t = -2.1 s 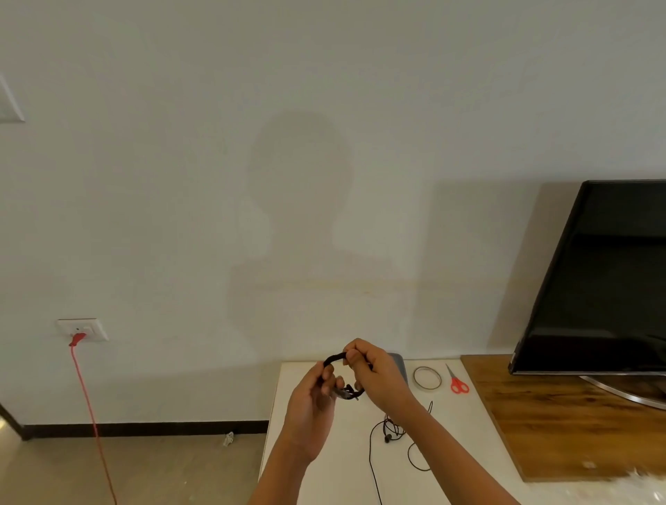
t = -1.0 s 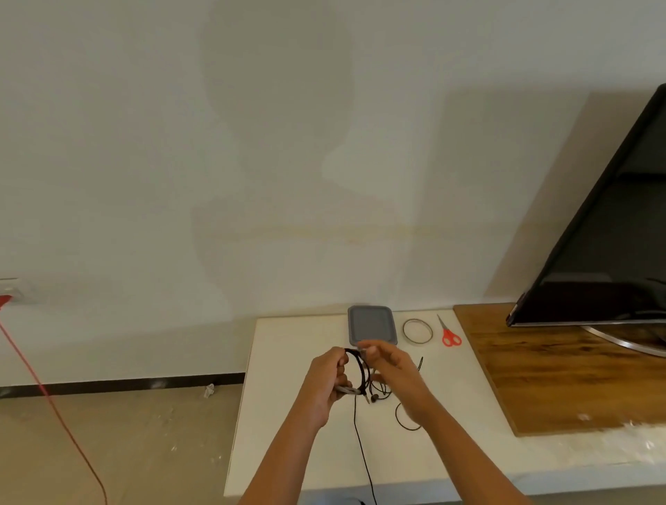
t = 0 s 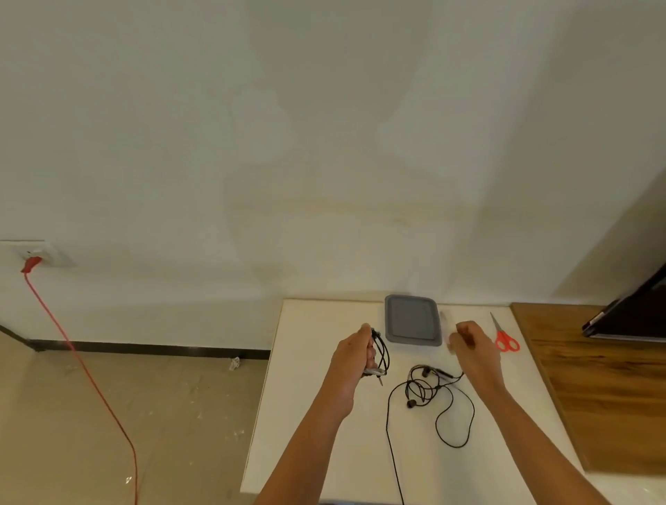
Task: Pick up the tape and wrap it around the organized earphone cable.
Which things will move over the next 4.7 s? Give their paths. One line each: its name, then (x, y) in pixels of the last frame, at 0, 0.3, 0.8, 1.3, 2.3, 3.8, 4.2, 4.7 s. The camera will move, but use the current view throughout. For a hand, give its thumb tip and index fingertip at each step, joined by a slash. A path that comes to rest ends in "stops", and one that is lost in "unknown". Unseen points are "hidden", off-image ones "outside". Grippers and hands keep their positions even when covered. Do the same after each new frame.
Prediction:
coiled black earphones: (378, 354) (388, 347) (400, 400) outside outside outside outside outside
roll of clear tape: (448, 331) (423, 349) (473, 465) outside outside outside outside outside
left hand: (371, 332)/(377, 348) (399, 312)/(407, 336) (456, 400)/(436, 415) (438, 480)/(431, 483) outside outside outside outside
right hand: (453, 337)/(451, 338) (440, 346)/(433, 360) (481, 452)/outside outside outside outside outside outside

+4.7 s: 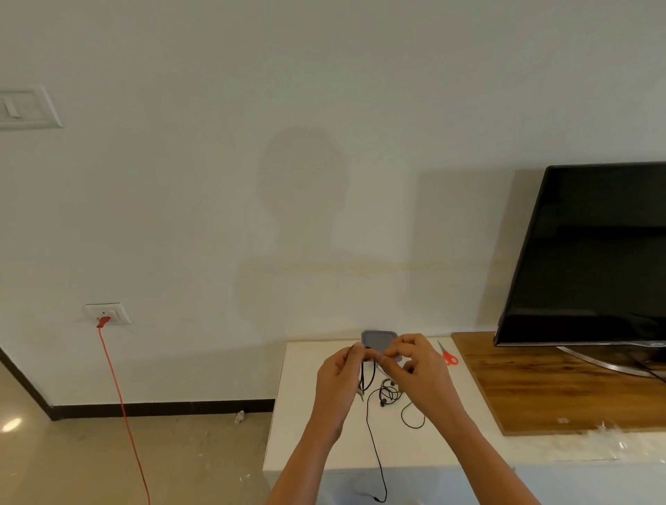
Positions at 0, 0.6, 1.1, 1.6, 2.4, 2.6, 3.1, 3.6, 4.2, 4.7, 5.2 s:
coiled black earphones: (366, 370) (352, 345) (351, 344) (352, 343) (362, 364) (357, 368) (361, 363) (361, 366) (365, 371) (370, 393) (346, 386)
roll of clear tape: (399, 363) (389, 379) (396, 393) (391, 394) (389, 385) (388, 384) (392, 377) (395, 384) (392, 382) (383, 390) (373, 386)
left hand: (360, 345)/(375, 356) (354, 351)/(377, 363) (360, 360)/(374, 371) (360, 360)/(373, 367) (368, 349)/(378, 359) (365, 352)/(373, 359) (362, 349)/(365, 349) (370, 354)/(368, 353) (365, 358)/(369, 359) (361, 378)/(366, 379) (343, 374)/(350, 377)
right hand: (376, 355)/(378, 357) (366, 345)/(364, 353) (364, 352)/(368, 363) (361, 351)/(364, 361) (365, 353)/(364, 362) (365, 353)/(360, 361) (367, 352)/(365, 356) (363, 354)/(368, 360) (362, 358)/(368, 358) (356, 382)/(360, 372) (367, 385)/(364, 378)

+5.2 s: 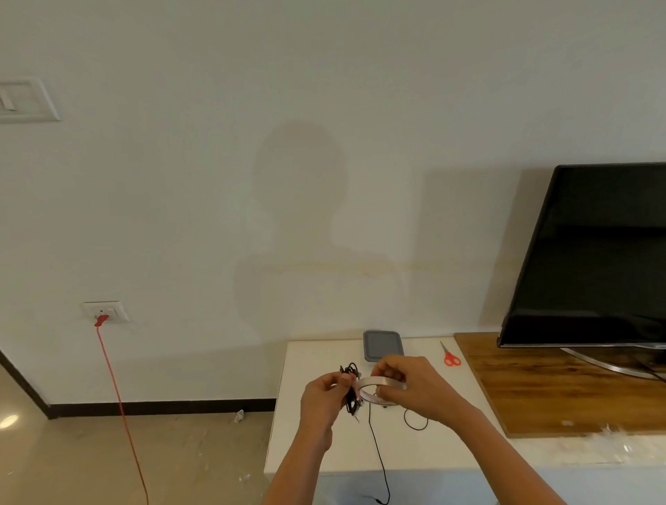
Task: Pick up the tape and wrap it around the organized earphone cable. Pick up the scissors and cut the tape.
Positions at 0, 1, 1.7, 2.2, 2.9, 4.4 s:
coiled black earphones: (352, 389) (330, 367) (327, 382) (332, 391) (333, 393) (332, 400)
roll of clear tape: (380, 390) (380, 369) (369, 385) (364, 394) stops
red-handled scissors: (450, 356) (450, 356) (450, 356) (450, 356) (433, 375) (347, 418)
left hand: (348, 377)/(356, 380) (336, 362)/(340, 369) (333, 379)/(337, 383) (336, 388)/(341, 396) (341, 390)/(344, 395) (333, 392)/(339, 400)
right hand: (374, 389)/(371, 382) (367, 373)/(366, 367) (358, 388)/(360, 390) (418, 352)/(419, 345) (431, 379)/(437, 383) (341, 407)/(340, 426)

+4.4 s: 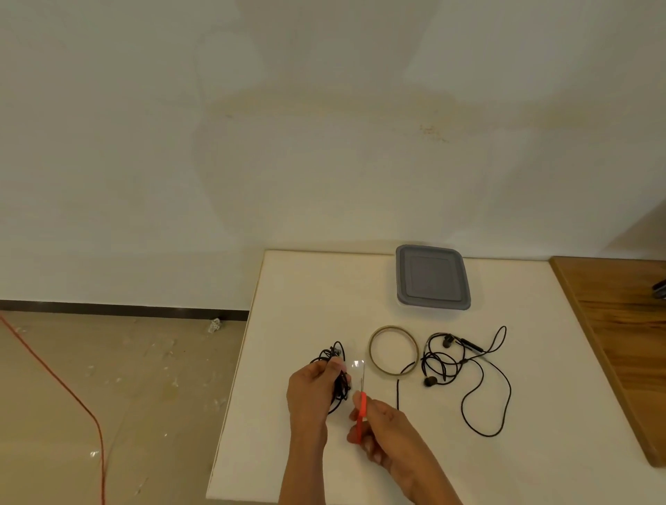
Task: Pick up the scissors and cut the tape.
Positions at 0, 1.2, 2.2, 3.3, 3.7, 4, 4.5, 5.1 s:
coiled black earphones: (334, 375) (330, 356) outside hidden hidden hidden hidden hidden
red-handled scissors: (361, 407) (372, 402) (391, 451) stops
left hand: (338, 359)/(348, 376) (326, 344)/(337, 342) (413, 488)/(476, 494) unknown
right hand: (351, 392)/(346, 420) (375, 393)/(380, 395) outside unknown

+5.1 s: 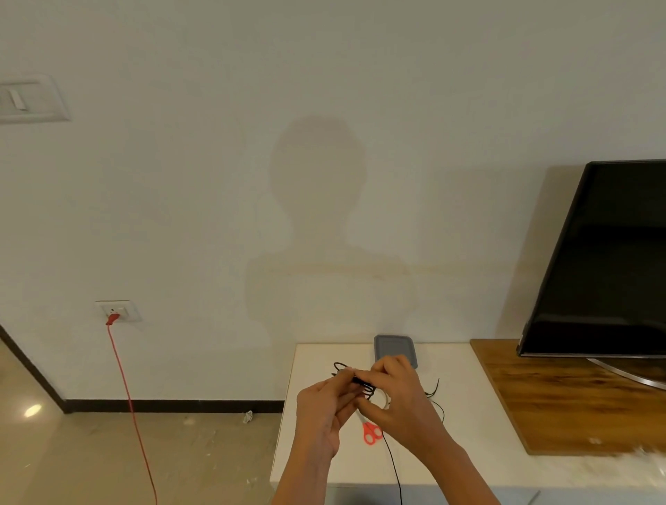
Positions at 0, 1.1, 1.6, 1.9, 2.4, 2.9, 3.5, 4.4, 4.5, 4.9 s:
coiled black earphones: (357, 383) (357, 384) (358, 382) (351, 374) (353, 363) (354, 373) (355, 378) (348, 405) (350, 417) (343, 401)
left hand: (350, 373)/(355, 377) (353, 373)/(356, 374) (353, 373)/(354, 375) (353, 371)/(355, 374) (355, 369)/(357, 369) (355, 369)/(359, 370) (356, 373)/(362, 373) (349, 405)/(353, 404) (350, 413)/(354, 413) (336, 408)/(341, 404)
right hand: (355, 394)/(349, 369) (361, 370)/(362, 383) (374, 366)/(373, 365) (362, 378)/(359, 373) (360, 372)/(357, 372) (358, 387)/(350, 379) (361, 373)/(353, 379) (350, 413)/(347, 412) (351, 420)/(348, 419) (391, 437)/(397, 419)

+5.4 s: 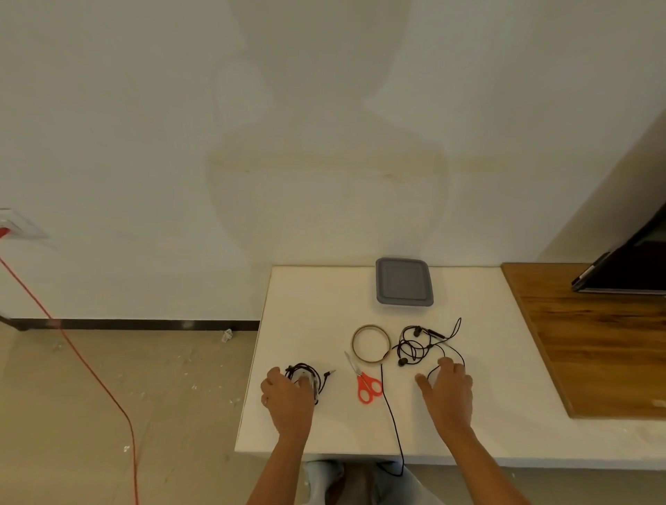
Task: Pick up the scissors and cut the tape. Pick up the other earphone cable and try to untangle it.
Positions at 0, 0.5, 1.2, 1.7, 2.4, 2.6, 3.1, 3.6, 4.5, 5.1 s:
loose black earphones: (425, 349) (427, 363) (432, 422) (474, 297) (404, 343) (410, 285) (387, 255) (404, 198) (436, 237) (366, 273)
left hand: (306, 378)/(284, 371) (427, 332)/(442, 315) (461, 245)/(477, 282) (313, 316)/(306, 391) (349, 292)/(317, 287) (265, 293)/(260, 313) (214, 249)/(137, 292) (245, 145)/(238, 185) (264, 268)/(225, 337) (324, 236)/(312, 302)
right hand: (424, 376)/(437, 371) (434, 319)/(434, 326) (401, 375)/(400, 337) outside (502, 280)/(488, 313) (596, 232)/(577, 246) (572, 251)/(546, 262) (513, 281)/(491, 280) (650, 196)/(607, 189) (401, 269)/(379, 290)

